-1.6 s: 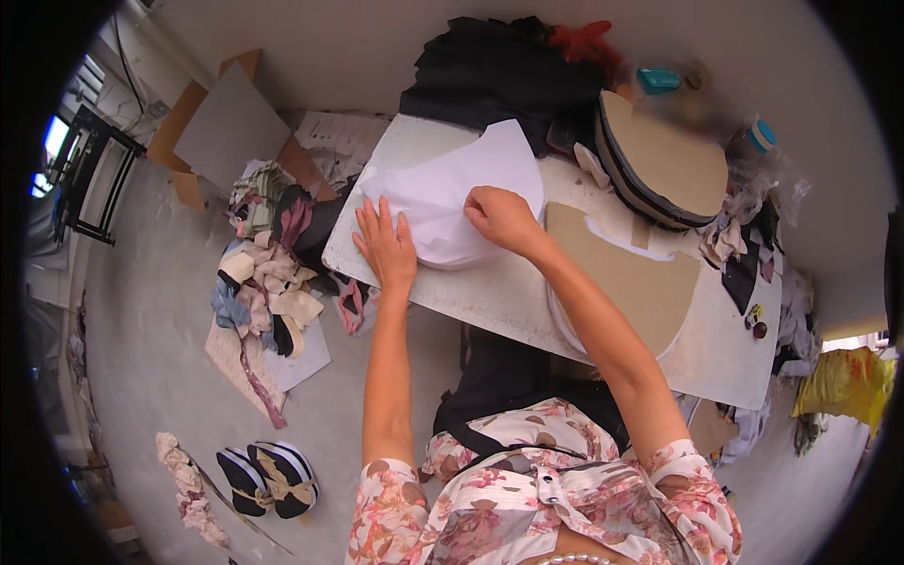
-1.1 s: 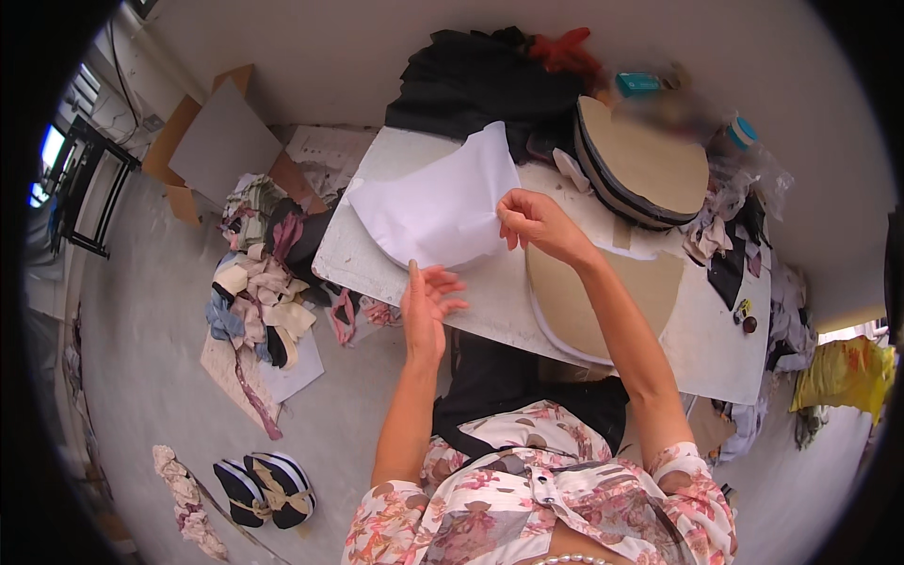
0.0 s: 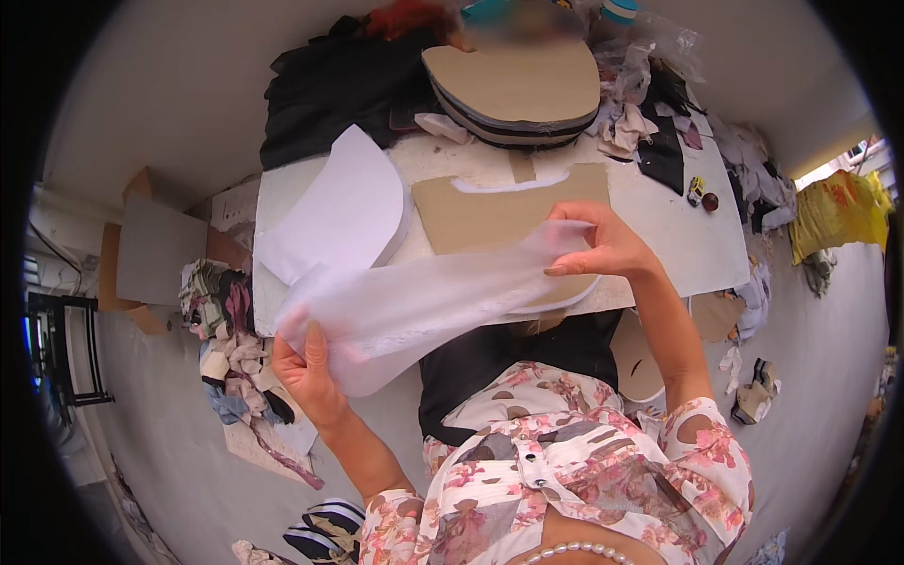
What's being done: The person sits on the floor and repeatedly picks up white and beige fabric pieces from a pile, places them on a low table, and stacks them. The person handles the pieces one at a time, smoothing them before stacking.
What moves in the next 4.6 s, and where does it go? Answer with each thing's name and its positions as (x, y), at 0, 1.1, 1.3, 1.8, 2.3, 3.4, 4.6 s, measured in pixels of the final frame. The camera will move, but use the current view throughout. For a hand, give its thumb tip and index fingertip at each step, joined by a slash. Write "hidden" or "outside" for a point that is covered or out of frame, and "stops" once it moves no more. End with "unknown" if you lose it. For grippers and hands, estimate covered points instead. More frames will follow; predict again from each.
white sheer fabric piece: (431, 304) (527, 242) (527, 242) (539, 245) (539, 245) (539, 245) hidden
beige fabric piece: (514, 82) (514, 82) (514, 82) (514, 82) (514, 82) (507, 170) (520, 245)
left hand: (310, 329)/(305, 309) (427, 218)/(421, 225) (426, 216)/(420, 225) (449, 220)/(426, 200) (483, 236)/(461, 198) (449, 135)/(447, 120) (405, 197)/(410, 193)
right hand: (550, 271)/(554, 252) (593, 190)/(599, 195) (594, 189)/(599, 193) (572, 211)/(588, 168) (560, 185)/(569, 154) (545, 140)/(528, 134) (625, 178)/(611, 186)

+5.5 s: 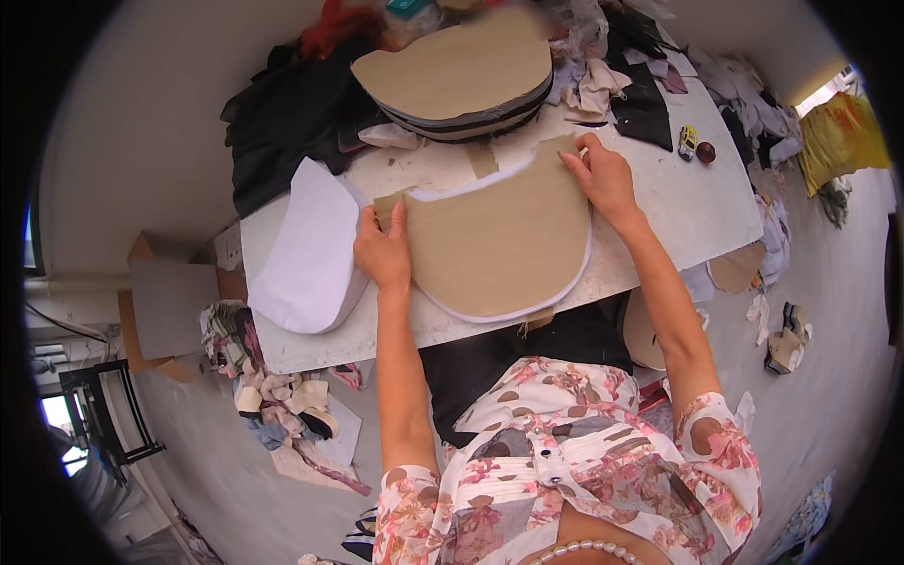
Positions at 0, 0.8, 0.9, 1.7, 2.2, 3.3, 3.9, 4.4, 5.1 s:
beige fabric piece: (497, 246) (479, 250) (479, 250) (479, 250) (479, 250) (479, 250) (479, 250) hidden hidden
white sheer fabric piece: (307, 251) (307, 251) (307, 251) (316, 256) (298, 288) (335, 371) (438, 349) (497, 254) (498, 245)
left hand: (400, 203)/(383, 212) (418, 262)/(396, 234) (397, 277)/(380, 252) (302, 282)/(280, 280) (294, 311)/(280, 302) (296, 389)/(291, 381) (339, 343)/(345, 339) (399, 223)/(397, 234) (401, 222)/(382, 219)
right hand: (564, 159)/(578, 151) (420, 213)/(419, 192) (389, 227)/(390, 212) (320, 251)/(325, 249) (292, 229)/(298, 233) (361, 246)/(346, 246) (578, 247)/(578, 251) (571, 169)/(576, 176) (562, 168)/(577, 148)

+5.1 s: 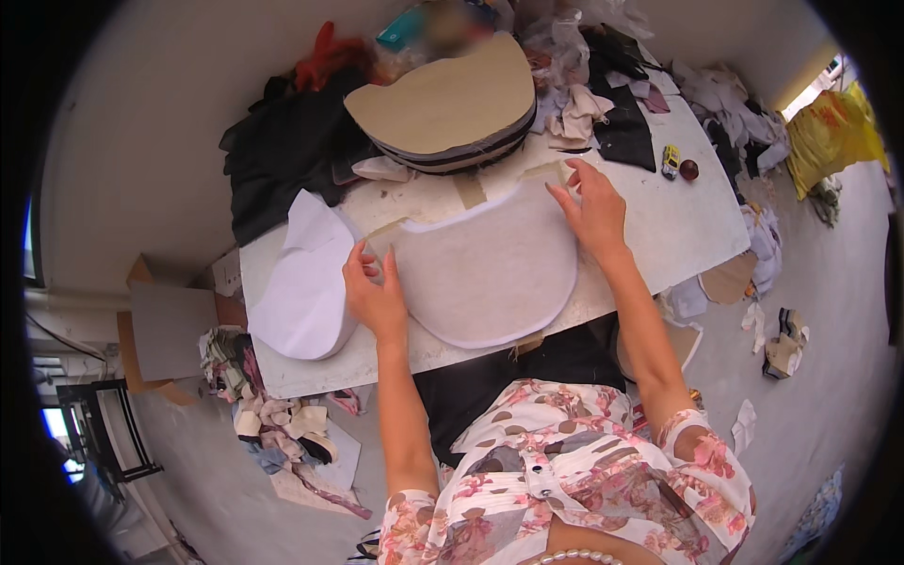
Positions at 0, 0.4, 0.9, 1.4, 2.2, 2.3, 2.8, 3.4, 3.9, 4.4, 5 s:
beige fabric piece: (445, 107) (445, 107) (436, 99) (441, 124) (435, 182) (430, 197) (462, 297) (484, 273) (473, 278) stops
left hand: (393, 253)/(375, 250) (439, 265)/(416, 231) (420, 258)/(388, 227) (378, 165)/(401, 162) (296, 214)/(301, 212) (294, 222)/(302, 216) (323, 271)/(331, 261) (386, 237)/(377, 249) (448, 271)/(420, 232) (384, 290)/(363, 262) (271, 359)/(272, 347)
right hand: (547, 195)/(561, 174) (525, 230)/(523, 185) (431, 131)/(436, 122) (444, 183)/(446, 179) (555, 99)/(541, 93) (571, 103)/(552, 92) (580, 174)/(562, 171) (545, 186)/(564, 180) (515, 243)/(512, 192) (480, 190)/(478, 175) (319, 311)/(321, 306)

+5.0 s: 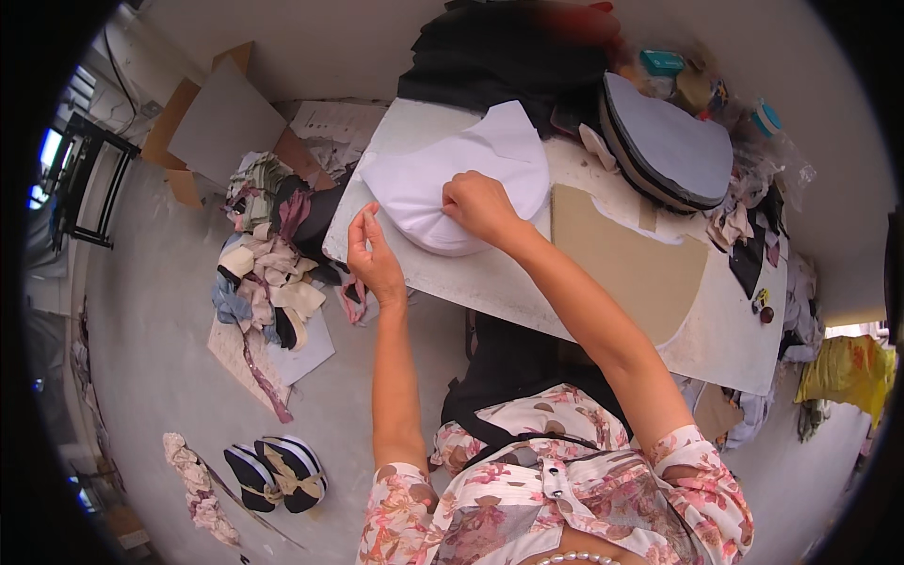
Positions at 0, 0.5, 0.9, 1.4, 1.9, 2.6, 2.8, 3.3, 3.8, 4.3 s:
white sheer fabric piece: (452, 184) (453, 183) (639, 123) (574, 295) (645, 295) (651, 297) (652, 290) stops
left hand: (367, 214)/(372, 204) (407, 209)/(384, 187) (418, 214)/(392, 188) (507, 254)/(504, 241) (503, 245)/(511, 237) (565, 224)/(561, 225) (568, 224)/(562, 226) (567, 224)/(561, 226) (567, 224)/(562, 226) (560, 212)/(553, 217)
right hand: (447, 208)/(452, 205) (510, 138)/(504, 148) (644, 125)/(636, 132) (542, 308)/(543, 286) (675, 296)/(687, 280) (689, 268)/(686, 282) (676, 279)/(684, 274) (679, 282)/(686, 270) (683, 271)/(689, 251) (695, 264)/(697, 244)

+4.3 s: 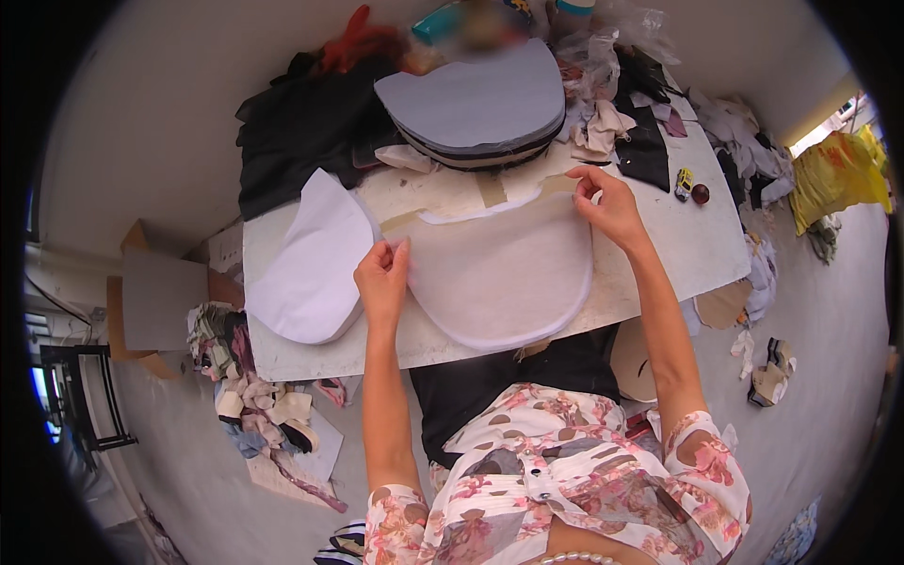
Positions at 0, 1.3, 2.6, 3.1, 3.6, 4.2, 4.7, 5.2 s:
gray-blue fabric piece: (475, 100) (475, 100) (446, 175) (487, 251) (491, 274) (497, 273) (485, 270) (485, 270)
right hand: (581, 200)/(571, 178) (532, 218)/(539, 188) (541, 123)/(536, 104) (613, 166)/(596, 156) (572, 199)/(568, 200) (562, 201)/(579, 188) (529, 275)/(518, 225) (536, 253)/(527, 218)

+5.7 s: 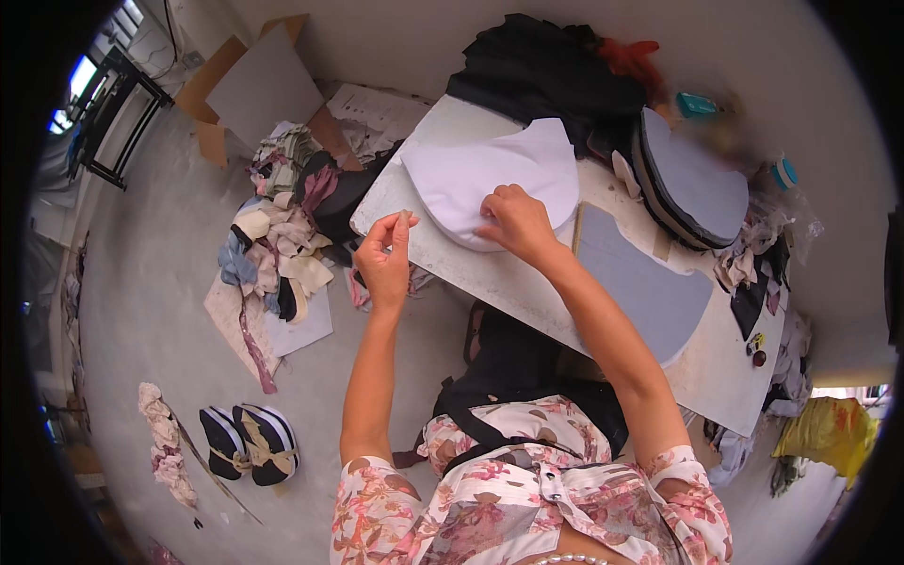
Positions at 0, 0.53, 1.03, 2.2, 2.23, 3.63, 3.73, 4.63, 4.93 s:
white sheer fabric piece: (487, 181) (491, 178) (497, 174) (584, 322) (587, 325) (633, 315) stops
left hand: (404, 217)/(407, 214) (431, 199)/(456, 216) (437, 204)/(437, 221) (560, 271)/(560, 265) (564, 276)/(564, 269) (581, 229)/(574, 235) (582, 226)/(572, 231) (600, 277)/(609, 238) (600, 280)/(607, 240)
right hand: (483, 223)/(487, 214) (502, 211)/(500, 208) (585, 121)/(573, 126) (577, 305)/(583, 275) (584, 290)/(586, 260) (707, 301)/(702, 305) (703, 294)/(699, 303) (657, 298)/(681, 271) (669, 289)/(690, 268)

